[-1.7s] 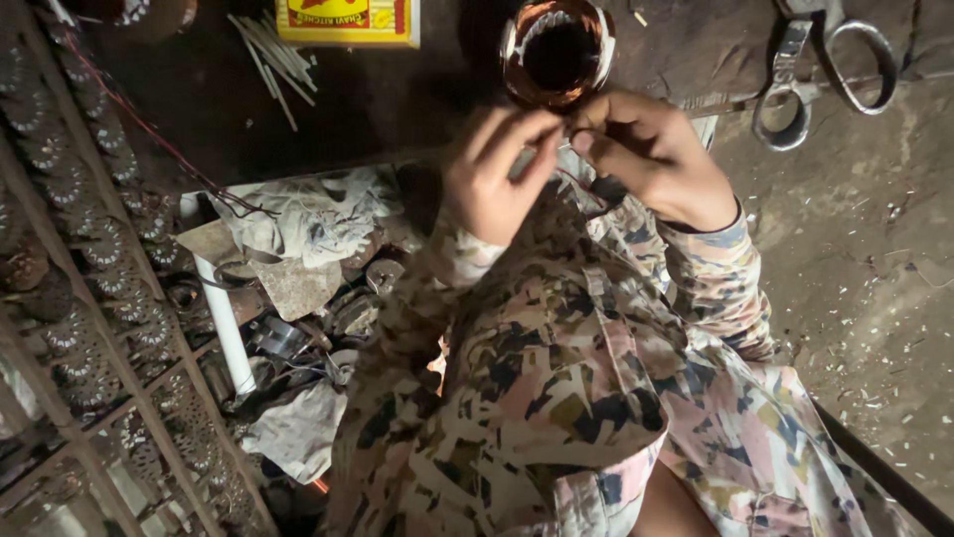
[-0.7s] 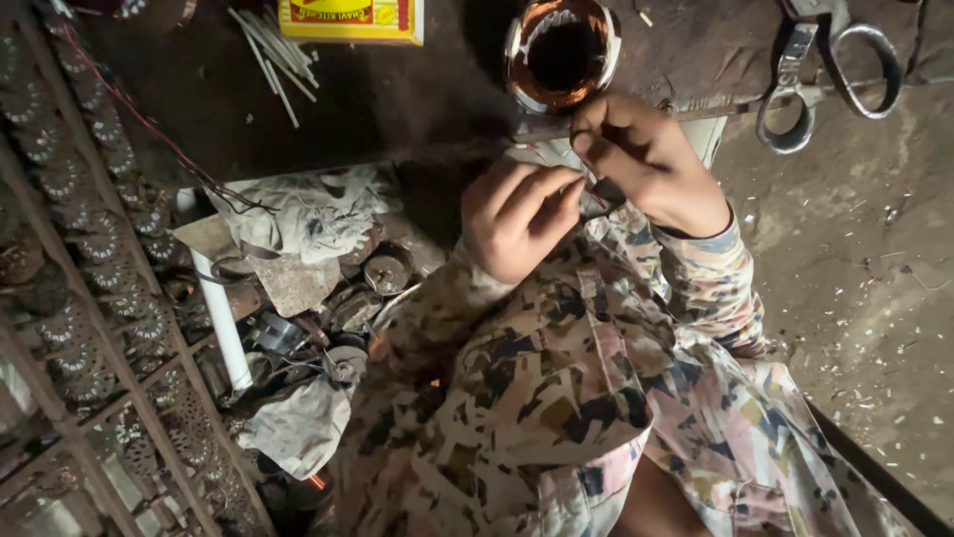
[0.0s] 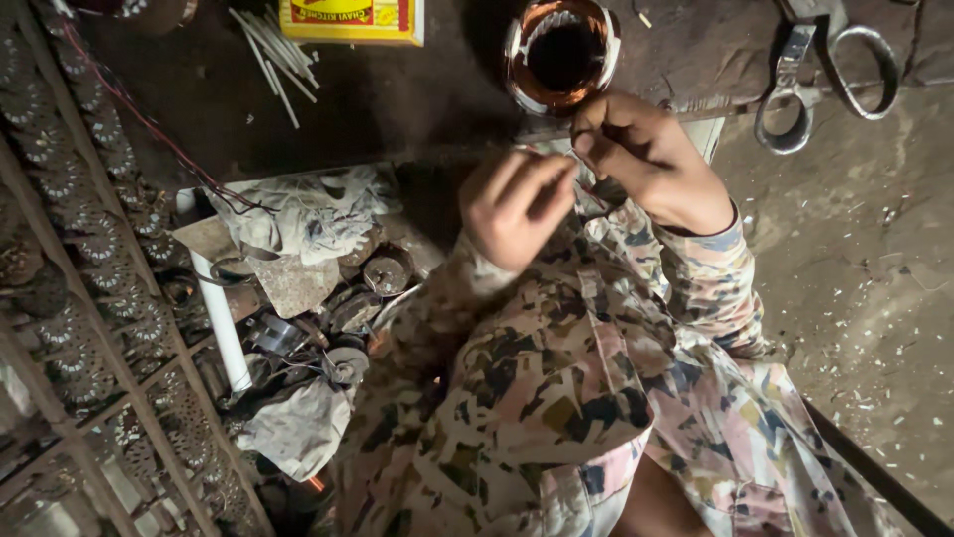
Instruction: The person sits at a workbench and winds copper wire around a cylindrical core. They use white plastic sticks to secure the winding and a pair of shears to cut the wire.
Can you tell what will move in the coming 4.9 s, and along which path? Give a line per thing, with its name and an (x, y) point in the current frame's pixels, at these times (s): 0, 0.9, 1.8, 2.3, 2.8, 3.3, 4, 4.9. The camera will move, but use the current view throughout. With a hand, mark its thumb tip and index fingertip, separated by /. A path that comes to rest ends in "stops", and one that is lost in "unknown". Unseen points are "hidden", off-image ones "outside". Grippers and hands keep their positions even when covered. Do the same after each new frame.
red lead wire with white sleeve: (587, 186) (585, 180) (580, 178) (586, 190) (588, 190) (573, 171) (575, 181) (574, 181)
right hand: (584, 144)/(583, 144) (582, 152)/(576, 144) (583, 152)/(579, 149) (578, 151)/(578, 152) (578, 148)/(580, 152) (579, 155)/(581, 157) (578, 156)/(581, 159) (790, 133)/(828, 84)

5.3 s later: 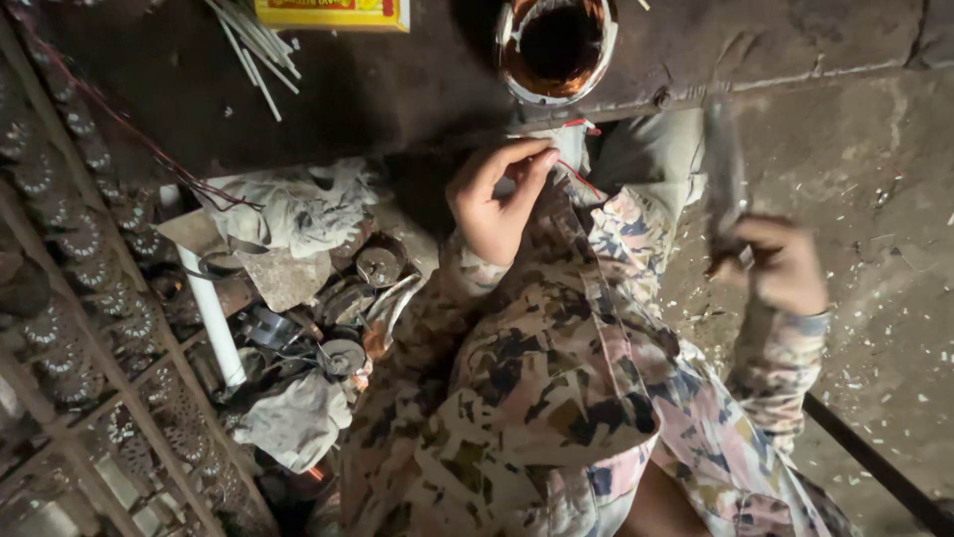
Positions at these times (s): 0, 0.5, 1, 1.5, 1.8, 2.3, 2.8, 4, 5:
large metal shears: (726, 194) (627, 234) (622, 227) (696, 213) (762, 75) (780, 36) stops
red lead wire with white sleeve: (578, 176) (557, 174) (553, 175) (569, 171) stops
red lead wire with white sleeve: (581, 124) (581, 124) (581, 124) (581, 124) (581, 124) (595, 135) (620, 154) (623, 154) (639, 154)
left hand: (549, 156)/(539, 140) (541, 169)/(535, 153) (536, 173)/(533, 159) (528, 169)/(520, 148) (557, 143)/(555, 120) (572, 128)/(596, 112) (596, 135)/(607, 116) (601, 133)/(607, 108) (587, 129)/(594, 114)
right hand: (689, 256)/(692, 232) (627, 298)/(643, 271) (618, 282)/(632, 266) (658, 262)/(672, 255) (733, 116)/(750, 139) (600, 146)/(617, 130) (621, 169)/(634, 158) (618, 161)/(630, 149) (644, 171)/(649, 162)

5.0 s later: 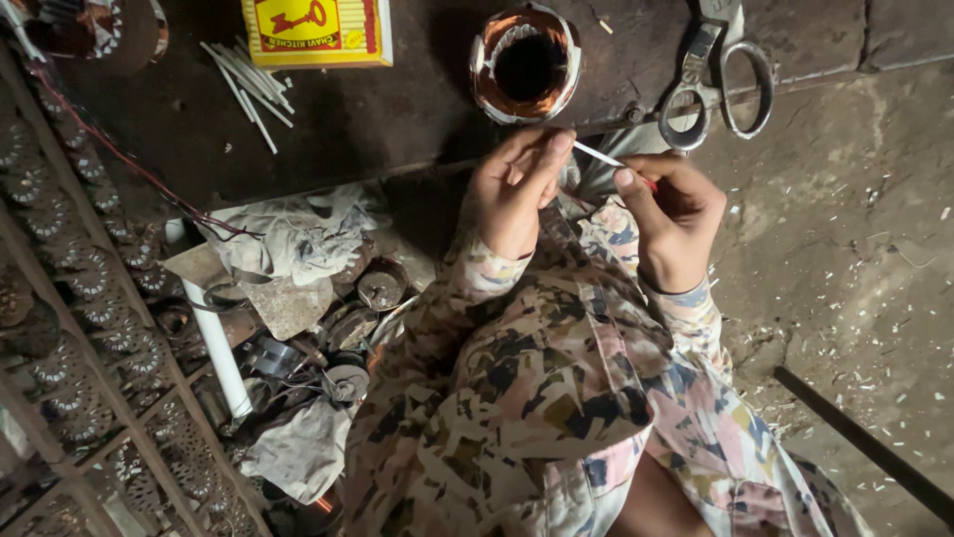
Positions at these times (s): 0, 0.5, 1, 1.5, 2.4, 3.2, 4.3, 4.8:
white plastic sleeve stick: hidden hidden hidden hidden hidden (336, 196) (557, 473) (605, 195)
black lead wire: hidden hidden hidden hidden (812, 263) (724, 381) (644, 296) (715, 196)
red lead wire with white sleeve: (611, 161) (601, 156) (599, 124) stops
left hand: (563, 142)/(569, 128) (560, 139)/(562, 119) (541, 146)/(527, 123) (543, 155)/(543, 137) (261, 60)/(216, 58) (368, 188)/(356, 171) (608, 444)/(622, 427) (612, 218)/(629, 189)
right hand: (621, 179)/(624, 170) (612, 174)/(613, 163) outside unknown

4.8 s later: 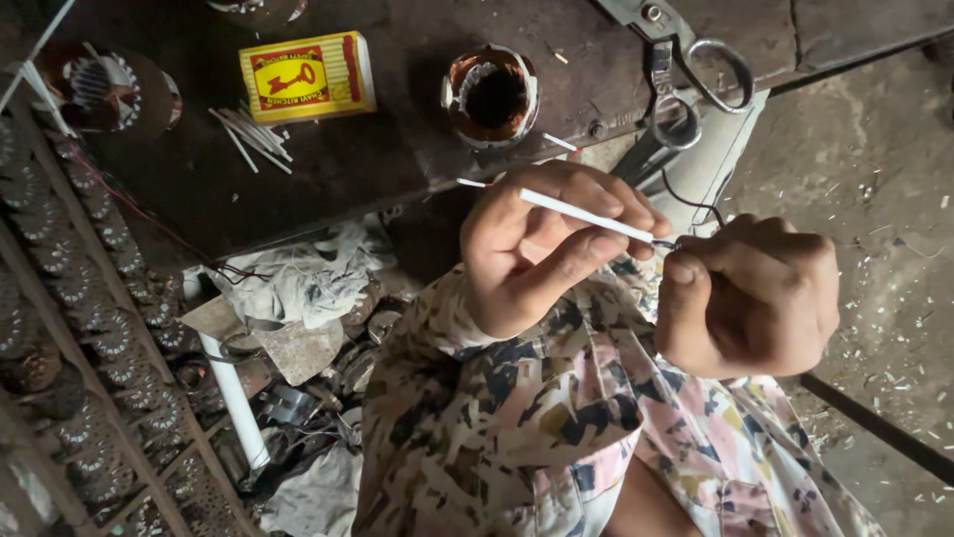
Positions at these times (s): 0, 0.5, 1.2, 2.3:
white plastic sleeve stick: (586, 216) (585, 217) (582, 170) (450, 76)
black lead wire: (698, 209) (701, 212) (655, 216) (682, 169)
left hand: (597, 238)/(607, 208) (607, 237)/(596, 208) (598, 199)/(596, 171) (456, 113)/(433, 100)
right hand: (689, 244)/(711, 246) (687, 234)/(715, 241) (675, 217)/(688, 213) (712, 178)/(703, 190)

